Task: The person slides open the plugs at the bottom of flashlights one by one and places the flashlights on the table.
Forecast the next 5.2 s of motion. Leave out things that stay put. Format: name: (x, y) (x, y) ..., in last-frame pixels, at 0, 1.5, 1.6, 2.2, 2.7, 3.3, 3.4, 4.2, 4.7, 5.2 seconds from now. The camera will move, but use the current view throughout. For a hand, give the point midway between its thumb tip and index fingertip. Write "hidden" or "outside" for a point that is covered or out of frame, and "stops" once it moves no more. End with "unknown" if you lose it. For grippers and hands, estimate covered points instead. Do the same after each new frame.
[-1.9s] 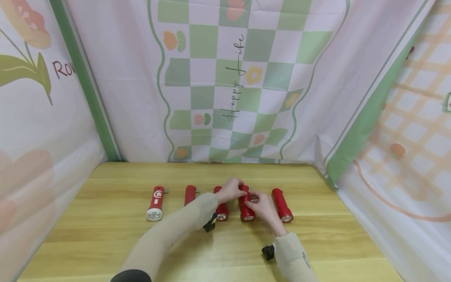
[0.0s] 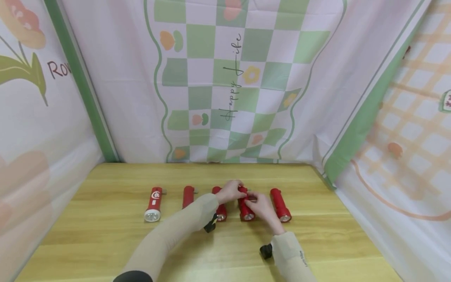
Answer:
left hand: (254, 191) (255, 179) (257, 179) (266, 181) (271, 184) (279, 187) (280, 188) (284, 190) (286, 196) (287, 197)
right hand: (256, 198) (265, 194) (266, 193) (276, 192) (280, 192) (288, 191) (289, 192) (293, 197) (294, 201) (292, 202)

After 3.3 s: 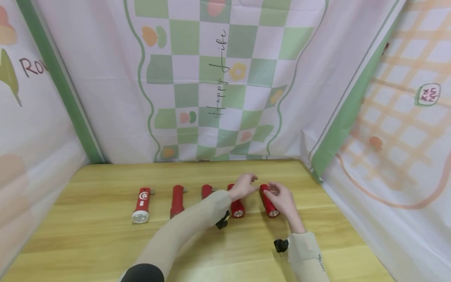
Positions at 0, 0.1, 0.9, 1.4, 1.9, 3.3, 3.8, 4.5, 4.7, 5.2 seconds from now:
red flashlight: (268, 201) (268, 201) (268, 201) (270, 200) (270, 199) (268, 196) (266, 194) stops
left hand: (268, 183) (269, 184) (273, 185) (275, 191) (275, 193) (273, 189) (271, 183) (272, 179) stops
right hand: (276, 187) (277, 187) (282, 192) (283, 196) (281, 197) (277, 196) (276, 195) (275, 194) stops

